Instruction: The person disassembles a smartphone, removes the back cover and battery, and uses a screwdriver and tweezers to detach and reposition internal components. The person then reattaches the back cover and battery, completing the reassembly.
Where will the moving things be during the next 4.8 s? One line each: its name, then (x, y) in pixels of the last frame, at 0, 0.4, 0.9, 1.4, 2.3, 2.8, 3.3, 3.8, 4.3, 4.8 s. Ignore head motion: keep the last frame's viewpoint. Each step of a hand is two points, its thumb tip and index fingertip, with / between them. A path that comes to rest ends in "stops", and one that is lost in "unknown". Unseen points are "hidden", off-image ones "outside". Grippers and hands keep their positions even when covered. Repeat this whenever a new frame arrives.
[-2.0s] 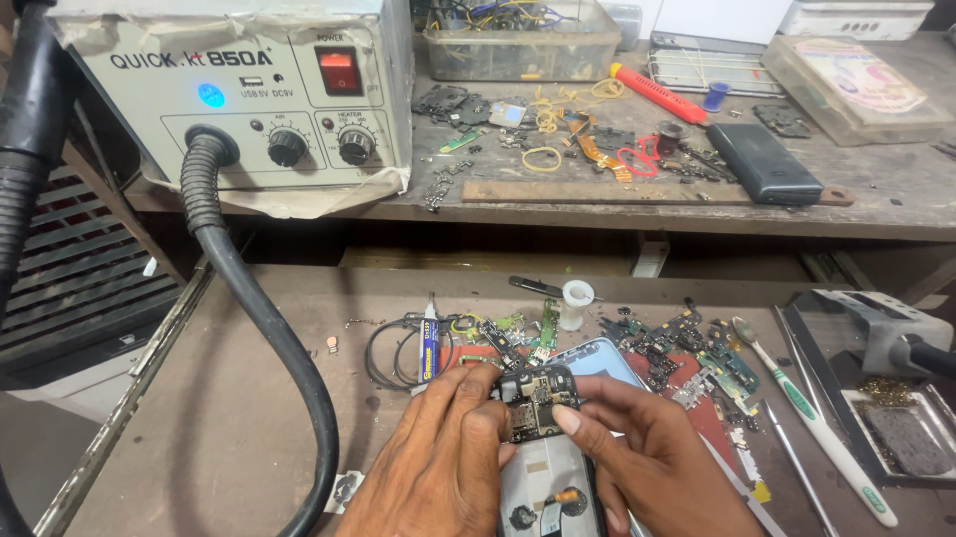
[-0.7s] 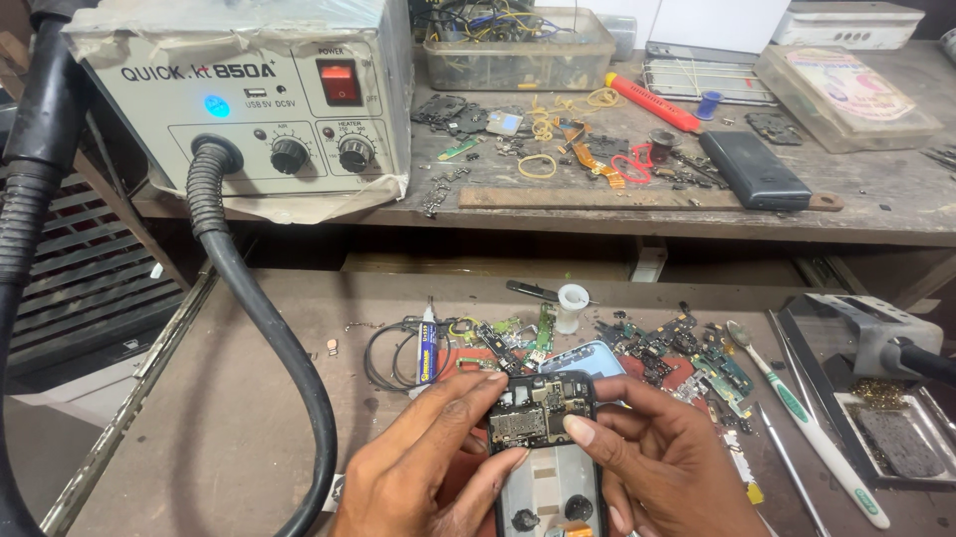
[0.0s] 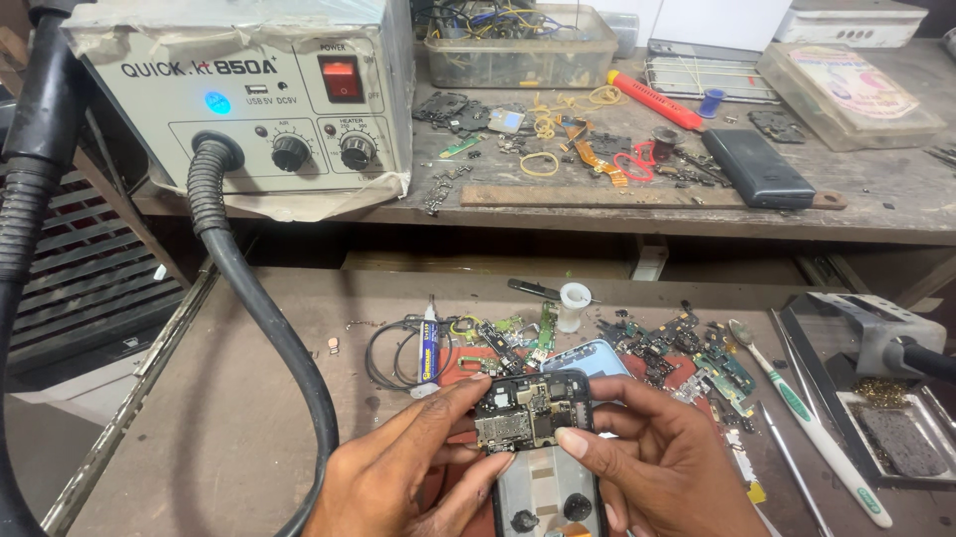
opened black smartphone frame: (545, 464) (546, 465) (549, 466) (549, 468) (556, 467) (555, 462) (554, 461) (552, 459) (548, 453) (548, 438)
phone motherboard with metal shields: (529, 415) (531, 412) (540, 414) (546, 416) (556, 414) (553, 410) (564, 421) (547, 417) (540, 409) (539, 398)
left hand: (498, 462)/(479, 375) (505, 463)/(484, 374) (517, 455)/(498, 376) (526, 458)/(495, 365) (517, 456)/(515, 375) (527, 453)/(520, 374) (526, 452)/(531, 400) (512, 447)/(510, 389) (596, 486)/(590, 449) (595, 463)/(589, 397)
right hand: (573, 437)/(578, 394) (572, 435)/(578, 393) (575, 434)/(583, 399) (587, 435)/(585, 406) (593, 438)/(605, 405) (592, 437)/(600, 398) (580, 456)/(591, 398) (583, 460)/(594, 388) (609, 413)/(591, 386) (617, 437)/(596, 390)

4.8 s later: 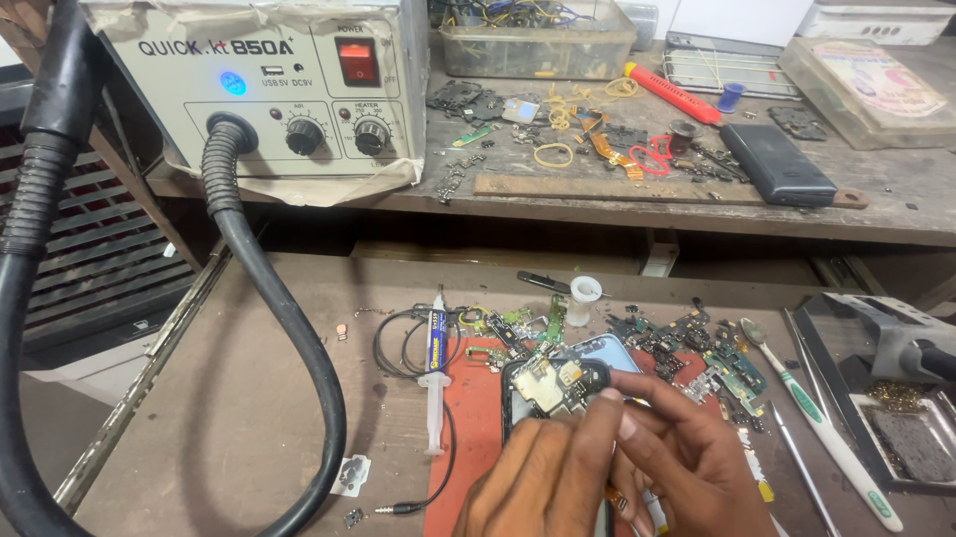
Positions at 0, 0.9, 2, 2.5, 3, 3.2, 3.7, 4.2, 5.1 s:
opened black smartphone frame: (556, 433) (559, 467) (558, 459) (559, 458) (559, 457) stops
phone motherboard with metal shields: (551, 391) (559, 411) (557, 415) (556, 403) (557, 402) (558, 401) (560, 402) (561, 403) (570, 401)
left hand: (606, 458)/(603, 392) (557, 477)/(568, 282) (553, 460)/(535, 333) (559, 452)/(535, 323) (552, 446)/(520, 329) (545, 442)/(510, 317) (518, 432)/(514, 361) (523, 424)/(518, 375) (541, 449)/(529, 372)
right hand: (626, 434)/(606, 386) (602, 418)/(601, 386) (630, 399)/(599, 400) (609, 434)/(609, 396) (607, 429)/(606, 393) (601, 425)/(604, 388) (621, 418)/(601, 391) (605, 429)/(609, 395) (617, 410)/(614, 390)

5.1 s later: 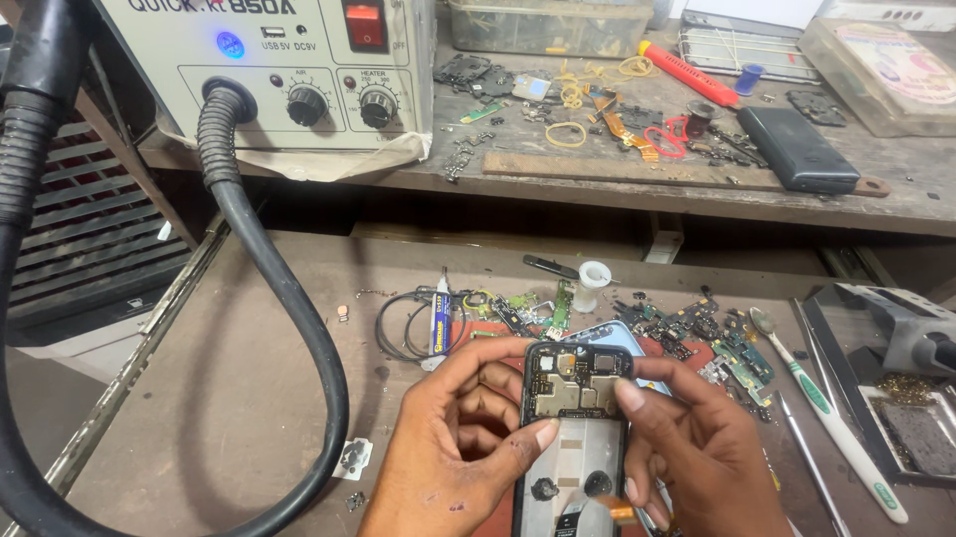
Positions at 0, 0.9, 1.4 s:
right hand: (624, 395)/(620, 375) (662, 400)/(615, 380) (632, 416)/(622, 381)

